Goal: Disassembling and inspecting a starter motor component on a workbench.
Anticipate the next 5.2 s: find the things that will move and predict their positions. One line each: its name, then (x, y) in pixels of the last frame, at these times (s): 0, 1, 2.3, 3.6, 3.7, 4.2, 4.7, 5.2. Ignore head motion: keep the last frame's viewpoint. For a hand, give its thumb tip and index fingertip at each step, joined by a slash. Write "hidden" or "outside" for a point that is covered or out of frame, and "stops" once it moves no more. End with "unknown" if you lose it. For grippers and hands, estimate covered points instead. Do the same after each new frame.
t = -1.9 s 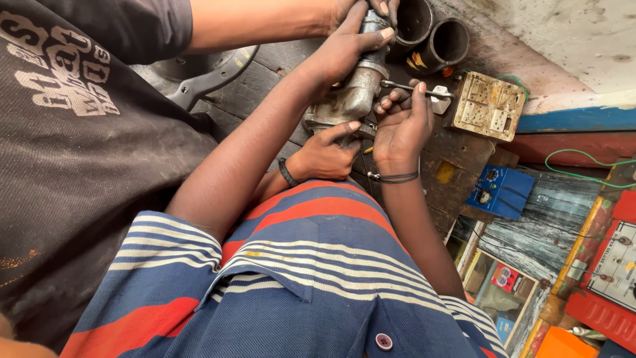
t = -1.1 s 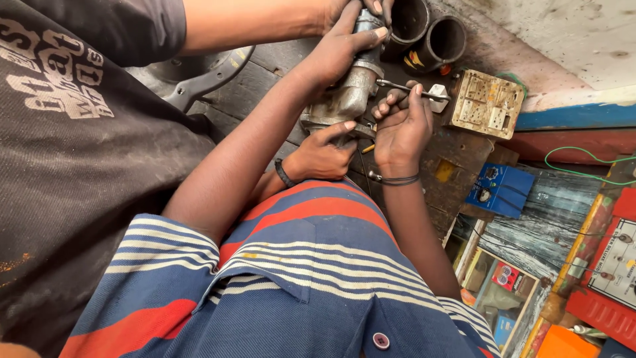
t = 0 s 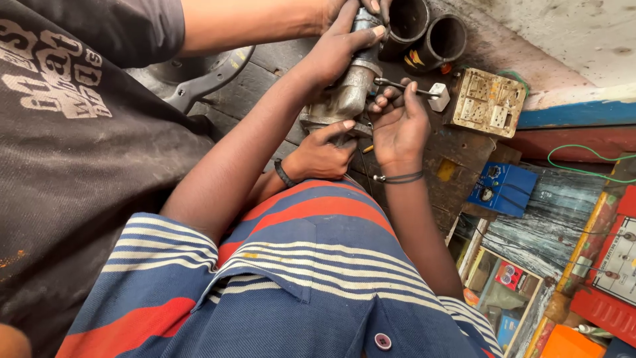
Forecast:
silver open-ended spanner: (408, 87) (409, 77) (386, 86) (416, 86) (415, 85) (426, 87) (406, 88) (414, 81)
left hand: (378, 32)/(376, 9) (378, 33)/(378, 12) (385, 57)/outside (384, 52)/outside (384, 53)/outside (381, 53)/(369, 1) (381, 52)/outside (381, 53)/outside
right hand: (415, 84)/(403, 82) (394, 76)/(388, 77) (403, 86)/(394, 87) (418, 82)/(402, 78) (418, 80)/(401, 77) (422, 82)/(411, 81) (414, 84)/(400, 81) (414, 77)/(398, 75)

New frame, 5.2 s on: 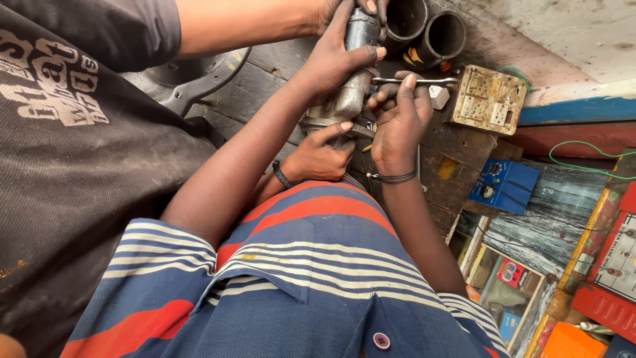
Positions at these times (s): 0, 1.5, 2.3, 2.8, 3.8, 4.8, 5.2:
silver open-ended spanner: (415, 82) (383, 87) (414, 81) (397, 103) (407, 101) (399, 93) (431, 84)
right hand: (415, 78)/(399, 76) (399, 88)/(392, 88) (414, 78)/(398, 77) (384, 99)/(385, 92) (398, 93)/(395, 89) (380, 85)/(374, 85) (426, 81)/(413, 80)

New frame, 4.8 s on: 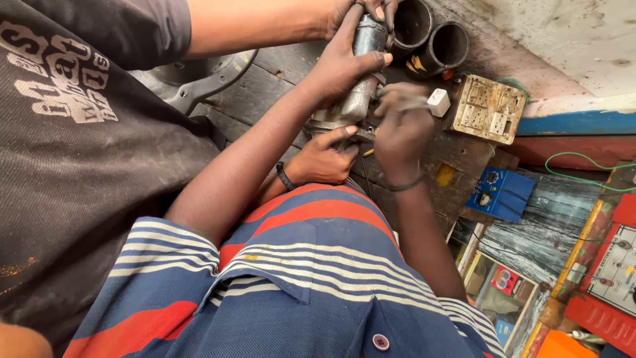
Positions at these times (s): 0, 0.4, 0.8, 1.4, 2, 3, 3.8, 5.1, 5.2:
silver open-ended spanner: (407, 100) (438, 93) (415, 92) (421, 97) (416, 93) (415, 97) (430, 103) (402, 109) (403, 109)
left hand: (387, 62)/(372, 5) (390, 61)/(377, 8) (389, 61)/(377, 8) (389, 61)/(375, 6) (390, 60)/(377, 7) (388, 60)/(373, 4) (389, 61)/(379, 5) (391, 61)/(386, 11) (390, 61)/(386, 12)
right hand: (389, 93)/(383, 93) (434, 89)/(421, 89) (419, 88)/(405, 86) (423, 91)/(410, 90) (419, 90)/(405, 86) (418, 94)/(406, 89) (421, 96)/(414, 93) (397, 100)/(395, 95) (396, 100)/(394, 96)

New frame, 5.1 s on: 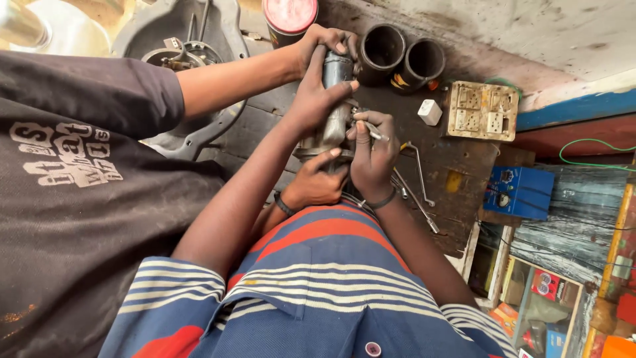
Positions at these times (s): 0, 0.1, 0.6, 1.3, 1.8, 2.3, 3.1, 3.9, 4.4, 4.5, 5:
silver open-ended spanner: (369, 126) (370, 127) (383, 141) (388, 113) (390, 112) (398, 113) (391, 132) (388, 113) (386, 113) (387, 112) (408, 132)
right hand: (361, 120)/(360, 116) (361, 120)/(359, 117) (371, 131)/(370, 127) (391, 112)/(379, 110) (385, 109)/(374, 109) (393, 114)/(386, 111) (379, 124)/(376, 117) (386, 112)/(378, 110) (389, 108)/(374, 109) (390, 104)/(373, 109) (397, 119)/(392, 114)

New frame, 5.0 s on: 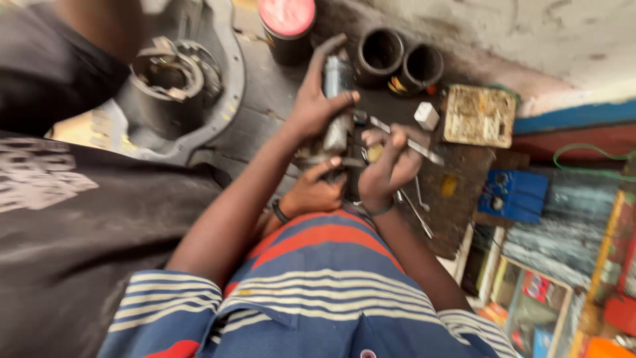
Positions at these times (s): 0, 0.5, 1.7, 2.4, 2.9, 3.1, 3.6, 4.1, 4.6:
silver open-ended spanner: (406, 140) (388, 119) (373, 117) (390, 117) (390, 120) (378, 127) (398, 124) (392, 120) (393, 117)
right hand: (394, 127)/(389, 122) (393, 112)/(377, 113) (378, 113)/(368, 115) (389, 108)/(375, 111) (386, 113)/(372, 117) (362, 122)/(362, 121) (393, 120)/(386, 121) (398, 114)/(382, 114) (380, 117)/(372, 119)

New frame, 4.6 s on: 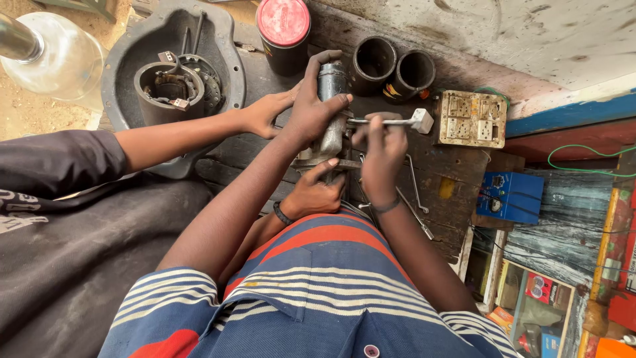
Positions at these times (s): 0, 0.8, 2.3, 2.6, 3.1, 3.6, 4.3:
silver open-ended spanner: (384, 121) (381, 132) (337, 174) (409, 116) (385, 126) (377, 129) (376, 136)
right hand: (371, 122)/(364, 124) (386, 127)/(373, 127) (329, 159)/(332, 155) (406, 115)/(393, 117) (390, 122)/(375, 122) (384, 126)/(373, 125) (384, 128)/(371, 129)

